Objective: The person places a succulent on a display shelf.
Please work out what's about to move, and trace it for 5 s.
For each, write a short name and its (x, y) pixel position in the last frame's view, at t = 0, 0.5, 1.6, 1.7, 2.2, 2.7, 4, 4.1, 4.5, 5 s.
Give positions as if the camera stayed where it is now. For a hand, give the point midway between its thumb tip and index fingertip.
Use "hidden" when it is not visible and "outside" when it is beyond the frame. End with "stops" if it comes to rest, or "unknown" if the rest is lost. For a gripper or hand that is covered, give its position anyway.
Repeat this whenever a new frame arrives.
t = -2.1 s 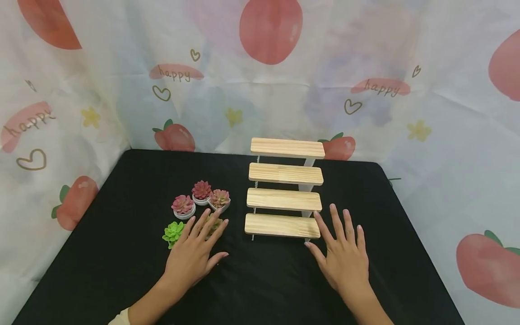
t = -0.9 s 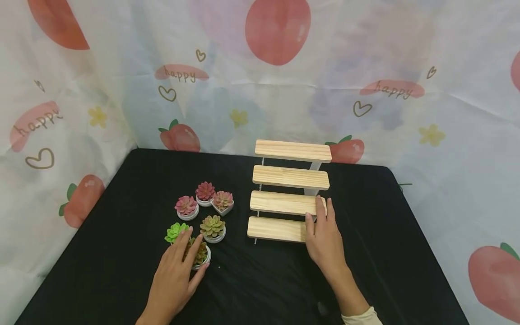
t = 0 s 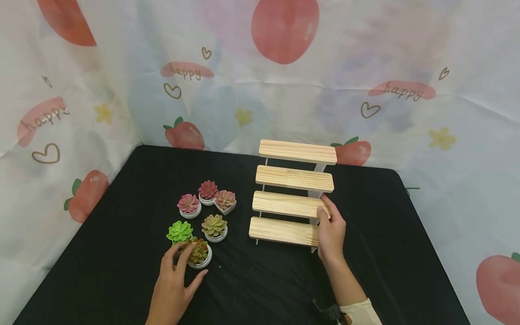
reddish-green succulent in round white pot: (198, 253) (198, 253) (202, 259) (202, 259) (203, 257) (204, 250) (218, 213) (220, 209) (231, 197) (238, 185)
left hand: (210, 258) (206, 255) (214, 258) (215, 259) (215, 256) (215, 248) (226, 216) (228, 212) (239, 199) (246, 188)

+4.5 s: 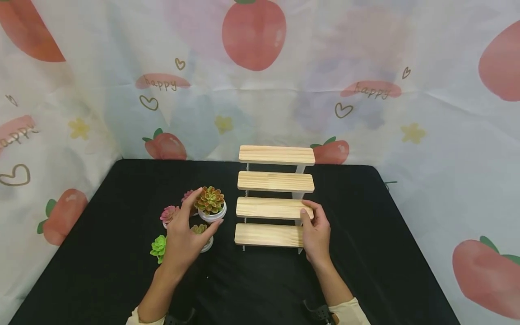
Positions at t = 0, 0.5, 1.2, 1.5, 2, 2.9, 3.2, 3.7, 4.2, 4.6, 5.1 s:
reddish-green succulent in round white pot: (211, 204) (218, 191) (218, 165) (227, 158) (232, 154) (240, 146) (245, 146) (253, 143) stops
left hand: (221, 206) (227, 194) (228, 165) (236, 158) (242, 154) (251, 147) (256, 145) (265, 142) (265, 142) (258, 143) (240, 164)

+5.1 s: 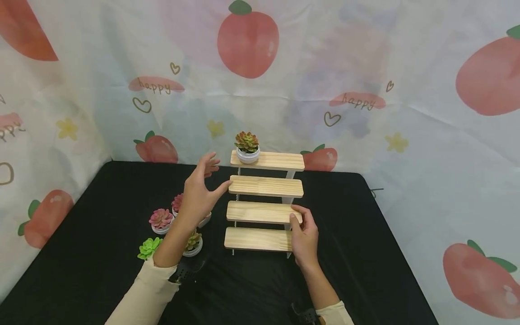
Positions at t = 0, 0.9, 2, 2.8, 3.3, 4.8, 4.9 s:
bright green succulent in white pot: (149, 249) (149, 249) (149, 249) (152, 250) (147, 245) (187, 208) (194, 206)
left hand: (233, 167) (185, 215) (169, 242) (166, 247) (160, 241) (197, 208) (205, 207)

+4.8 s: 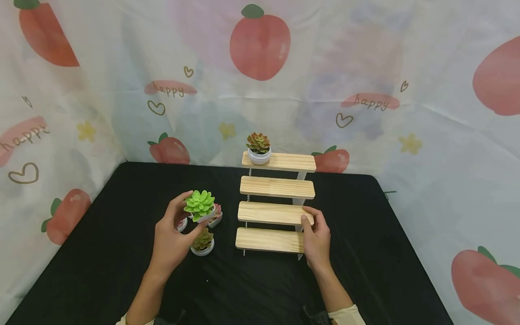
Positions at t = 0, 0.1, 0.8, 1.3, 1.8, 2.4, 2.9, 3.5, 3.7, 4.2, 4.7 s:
bright green succulent in white pot: (201, 207) (208, 205) (236, 188) (248, 183) (256, 182) (265, 181) (272, 176) (287, 165) (290, 163) (294, 158) (300, 154)
left hand: (209, 207) (217, 206) (245, 189) (256, 184) (264, 183) (274, 181) (281, 176) (295, 167) (298, 164) (302, 159) (306, 152)

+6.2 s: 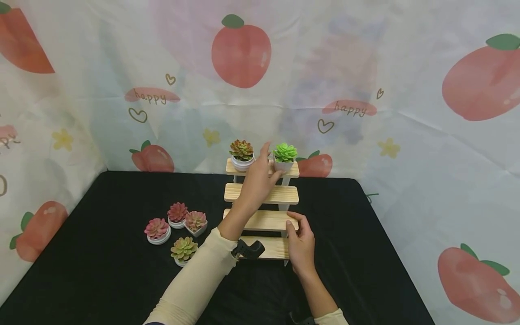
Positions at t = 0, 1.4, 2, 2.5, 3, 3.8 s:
left hand: (286, 156) (234, 206) (216, 223) (209, 235) (208, 245) (199, 247)

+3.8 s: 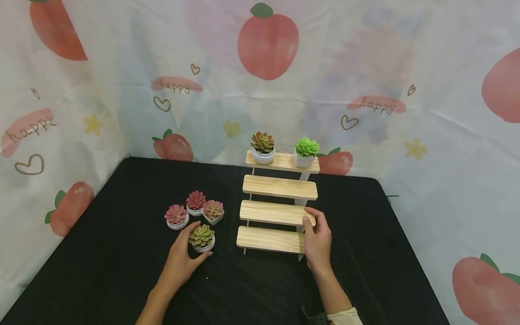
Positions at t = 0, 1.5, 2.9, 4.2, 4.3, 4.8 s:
pale olive succulent in round white pot: (202, 238) (211, 222) (234, 190) (262, 180) (263, 179) (266, 178)
left hand: (215, 237) (222, 221) (244, 190) (269, 180) stops

